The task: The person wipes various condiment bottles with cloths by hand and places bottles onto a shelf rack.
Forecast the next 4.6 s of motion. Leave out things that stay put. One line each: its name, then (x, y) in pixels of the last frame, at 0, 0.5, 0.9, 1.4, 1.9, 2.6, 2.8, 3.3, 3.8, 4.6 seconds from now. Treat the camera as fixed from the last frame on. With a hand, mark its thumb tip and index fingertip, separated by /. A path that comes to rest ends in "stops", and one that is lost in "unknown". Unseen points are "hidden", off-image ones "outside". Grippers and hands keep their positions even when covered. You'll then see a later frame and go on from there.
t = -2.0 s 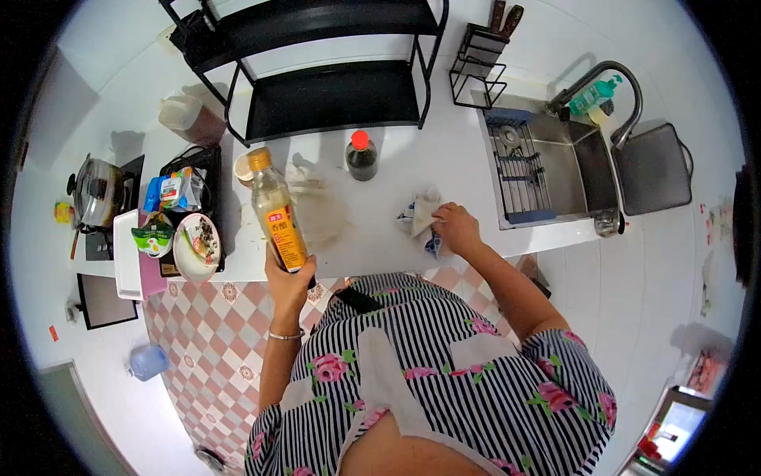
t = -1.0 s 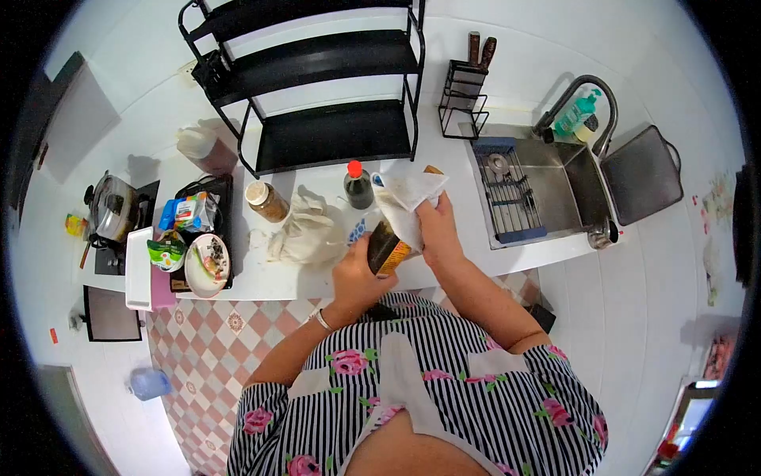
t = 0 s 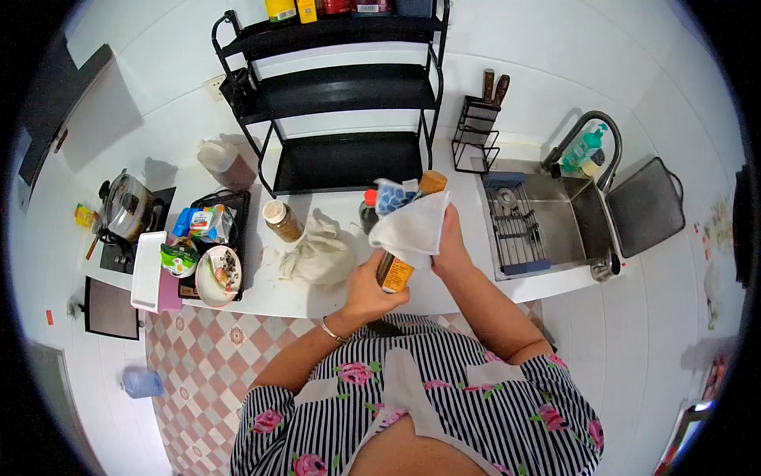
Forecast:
vinegar bottle with orange cap and label: (409, 236) (404, 252) (401, 222) (397, 217) (383, 212) (360, 253) (367, 266) (385, 277) (427, 290) (418, 229)
white and blue patterned cloth: (410, 221) (424, 255) (401, 231) (391, 246) (413, 277) (381, 300) (391, 311) (420, 290) (432, 279) (447, 263)
left hand: (407, 292)/(396, 258) (392, 314)/(418, 281) (402, 287)/(385, 248) (402, 277)/(386, 238) (393, 302)/(407, 251) (366, 225)/(363, 221) (374, 237)/(371, 237) (402, 266)/(392, 264) (447, 273)/(441, 268) (451, 250)/(430, 215)
right hand: (411, 211)/(415, 199) (423, 209)/(393, 208) (395, 210)/(400, 187) (397, 215)/(387, 195) (387, 231)/(362, 225) (367, 300)/(357, 243) (378, 313)/(360, 262) (394, 274)/(386, 262) (420, 269)/(404, 267) (449, 232)/(430, 228)

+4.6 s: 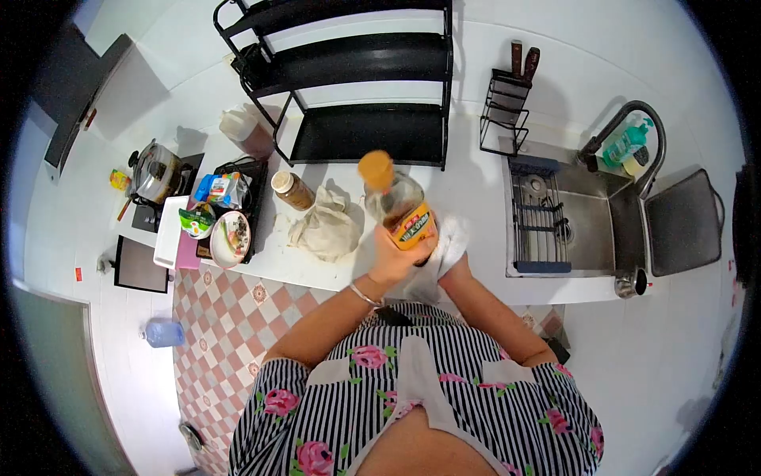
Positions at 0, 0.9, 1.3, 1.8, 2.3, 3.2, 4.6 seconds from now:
vinegar bottle with orange cap and label: (402, 214) (408, 190) (389, 190) (355, 171) (350, 199) (327, 170) outside
white and blue patterned cloth: (442, 252) (368, 212) (371, 198) (327, 236) (375, 267) (357, 235) (407, 266)
left hand: (435, 243)/(420, 200) (417, 251)/(408, 210) (405, 253)/(395, 200) (392, 248)/(383, 207) (376, 245)/(363, 201) (361, 195)/(345, 178) outside
right hand: (449, 219)/(430, 212) (422, 187)/(430, 168) (404, 193)/(405, 165) (370, 231)/(380, 194) (370, 232)/(371, 205) (364, 204)/(349, 199) (427, 254)/(453, 245)

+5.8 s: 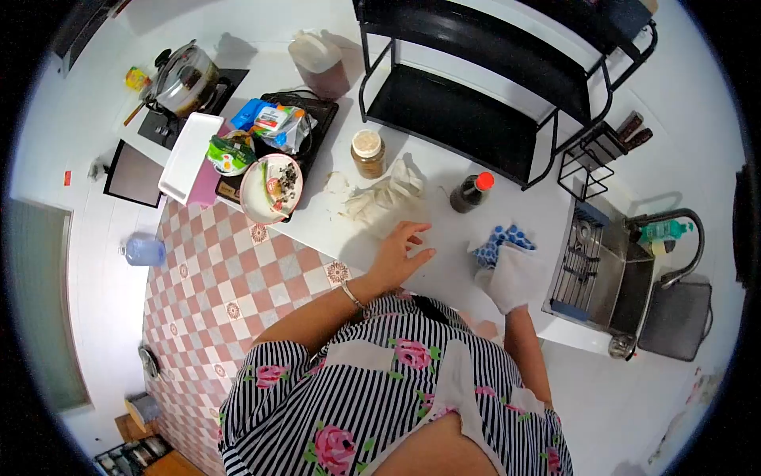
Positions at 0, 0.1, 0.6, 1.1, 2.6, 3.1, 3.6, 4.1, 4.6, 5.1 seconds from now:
small dark bottle with red cap: (471, 193) (471, 193) (480, 189) (471, 192) (494, 239) (481, 235) (412, 225) (379, 253) (353, 239) (404, 154)
white and blue patterned cloth: (508, 264) (496, 260) (463, 262) (474, 257) (486, 251) stops
left hand: (431, 255)/(429, 227) (432, 251)/(429, 223) (495, 199)/(484, 168) (492, 192)/(481, 181) (521, 251)/(518, 236) (508, 244)/(503, 229) (429, 229)/(418, 215) (388, 257)/(372, 244) (359, 237)/(340, 224) (394, 148)/(361, 78)
right hand: (489, 262)/(500, 248) (482, 258)/(491, 244) (480, 270)/(489, 254) (490, 260)/(499, 248) (527, 223)/(486, 222) (504, 220)/(488, 237) (595, 333)/(557, 270) outside (450, 384)/(373, 279) (369, 200)/(376, 135)

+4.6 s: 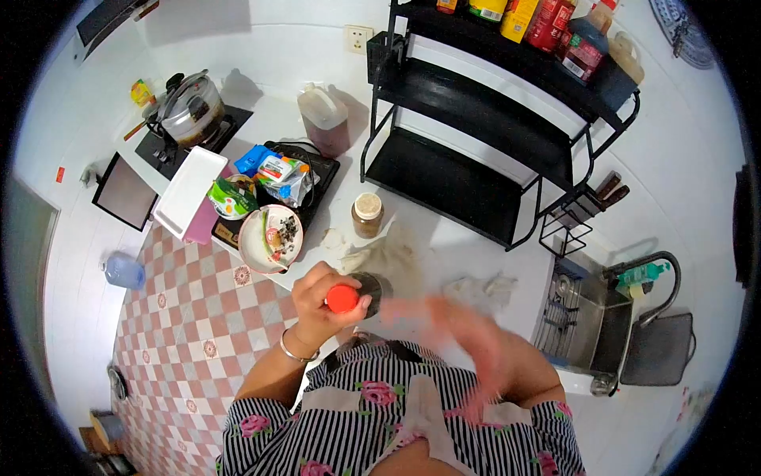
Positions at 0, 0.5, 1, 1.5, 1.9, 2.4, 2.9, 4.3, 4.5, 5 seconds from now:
small dark bottle with red cap: (357, 296) (401, 218) (477, 76) (448, 69) (426, 62) (460, 71) (553, 120) (406, 133) stops
left hand: (371, 296)/(356, 285) (415, 226)/(393, 161) (311, 248)/(307, 216) (286, 262)/(288, 244) (284, 267)/(286, 249) (280, 266)/(283, 249) (306, 262)/(309, 245) (285, 285)/(285, 275) (295, 285)/(295, 271) (371, 232)/(349, 196)
right hand: (464, 413)/(408, 335) (380, 264)/(389, 205) (456, 115)/(472, 75) (438, 106)/(454, 69) (413, 94)/(434, 66) (440, 104)/(462, 75) (524, 145)/(542, 117) (389, 147)/(417, 132) (387, 146)/(416, 131) (446, 263)/(471, 241)

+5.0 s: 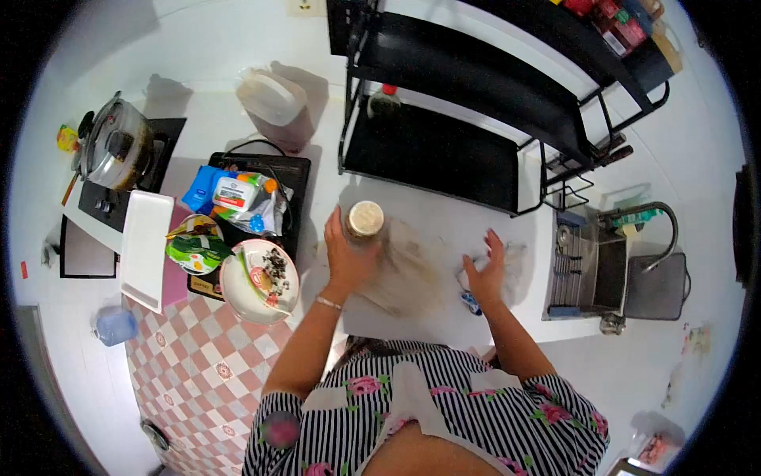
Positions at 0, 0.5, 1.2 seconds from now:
white and blue patterned cloth: (493, 276) (488, 270) (515, 302)
left hand: (374, 244)/(338, 210) (392, 233)/(367, 204) (495, 305)/(500, 281)
right hand: (464, 258)/(488, 230) (491, 281)/(504, 268) (522, 301)/(526, 268)

